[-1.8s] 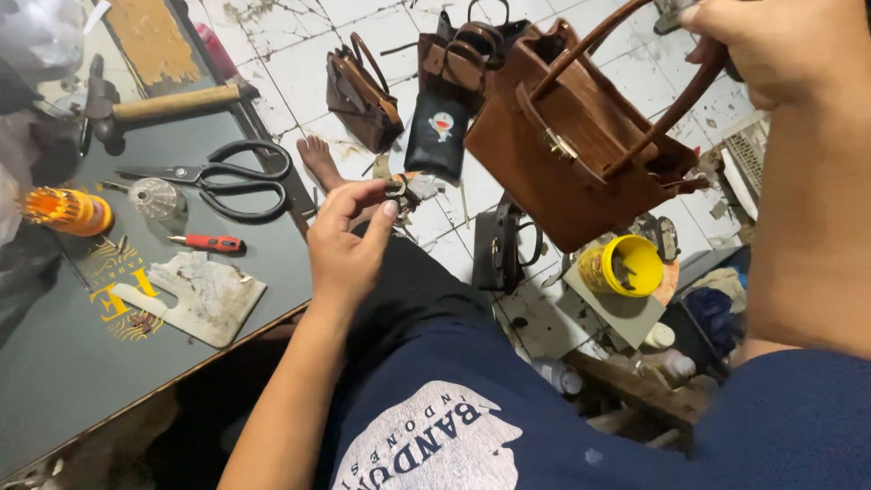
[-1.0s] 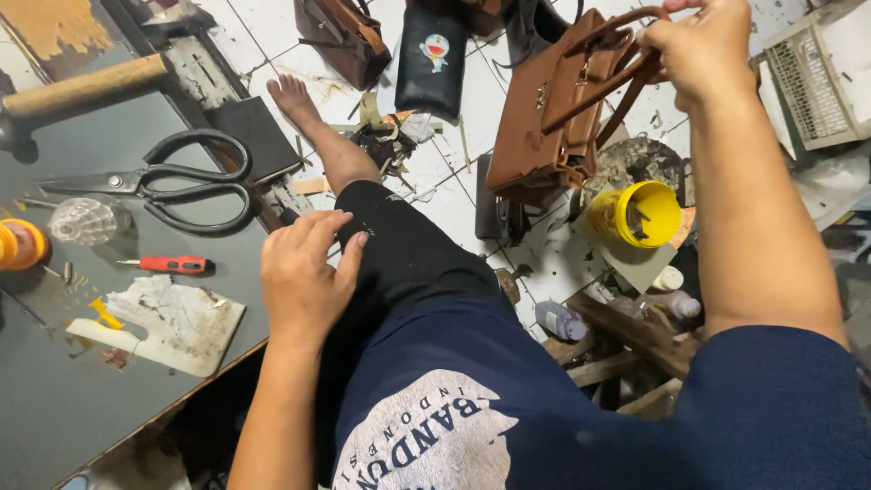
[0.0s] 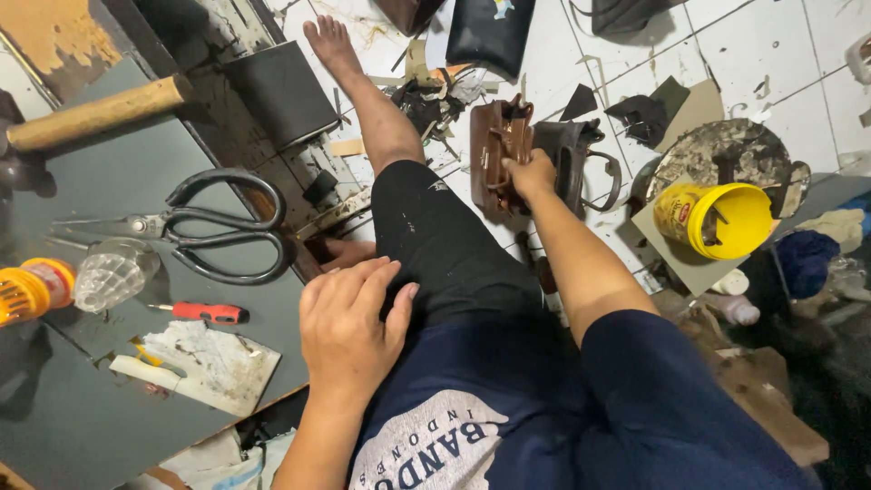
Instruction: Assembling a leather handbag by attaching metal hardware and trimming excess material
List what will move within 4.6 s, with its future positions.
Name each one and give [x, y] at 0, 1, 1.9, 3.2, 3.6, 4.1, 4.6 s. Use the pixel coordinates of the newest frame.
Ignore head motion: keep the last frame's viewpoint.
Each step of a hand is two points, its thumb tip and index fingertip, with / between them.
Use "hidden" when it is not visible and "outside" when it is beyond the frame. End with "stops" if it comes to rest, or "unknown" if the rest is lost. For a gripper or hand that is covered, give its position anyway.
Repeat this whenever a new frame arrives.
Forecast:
brown leather handbag with gold clasp: [501, 157] [505, 165] [508, 140] stops
left hand: [414, 281]/[396, 263] [413, 280]/[400, 262] [419, 325]/[415, 315] [185, 470]/[205, 456] [202, 462]/[213, 459] [176, 448]/[204, 440] unknown
right hand: [505, 165]/[522, 163] [515, 177]/[551, 167] [445, 255]/[445, 224] [421, 269]/[416, 223] [418, 264]/[413, 219] [419, 252]/[415, 210] [389, 167]/[397, 133]

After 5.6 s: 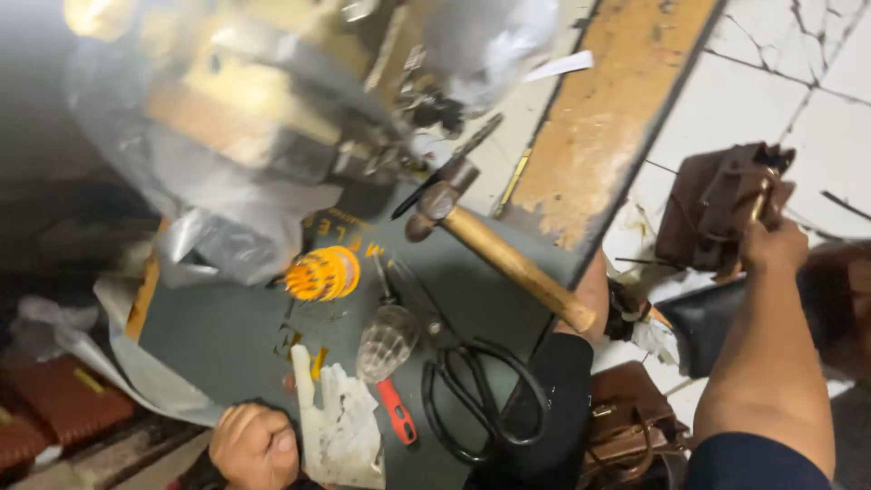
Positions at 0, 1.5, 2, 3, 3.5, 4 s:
brown leather handbag with tan zipper: [721, 207] hidden outside [290, 464] [298, 448] [300, 451]
clear plastic dome cap: [386, 343] [386, 343] [386, 343] [386, 343] [453, 299] [374, 240]
left hand: [315, 398]/[293, 380] outside outside outside outside outside

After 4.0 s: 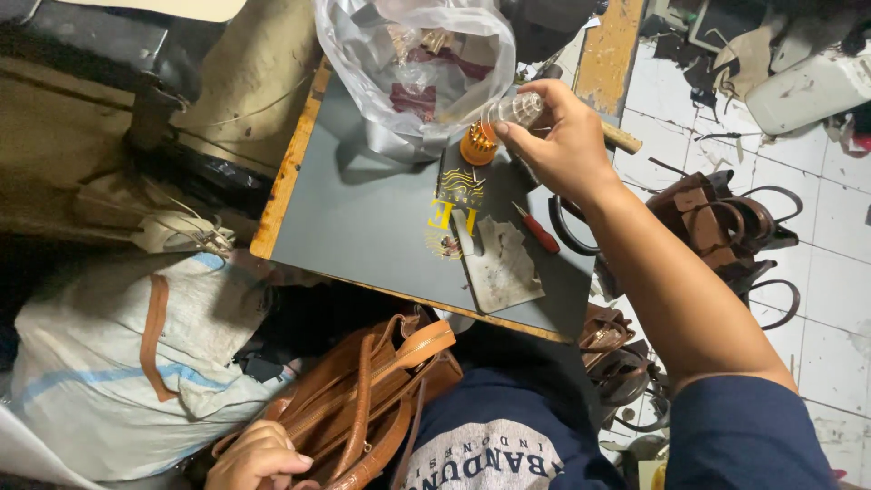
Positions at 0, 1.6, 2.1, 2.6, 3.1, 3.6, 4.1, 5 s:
brown leather handbag with tan zipper: [354, 402] hidden hidden [316, 399] [319, 427] outside [277, 457] [305, 371]
clear plastic dome cap: [517, 110] outside hidden hidden hidden hidden hidden hidden
orange screwdriver bit holder: [479, 142] outside hidden hidden hidden hidden hidden hidden
right hand: [503, 128]/[518, 95] outside unknown

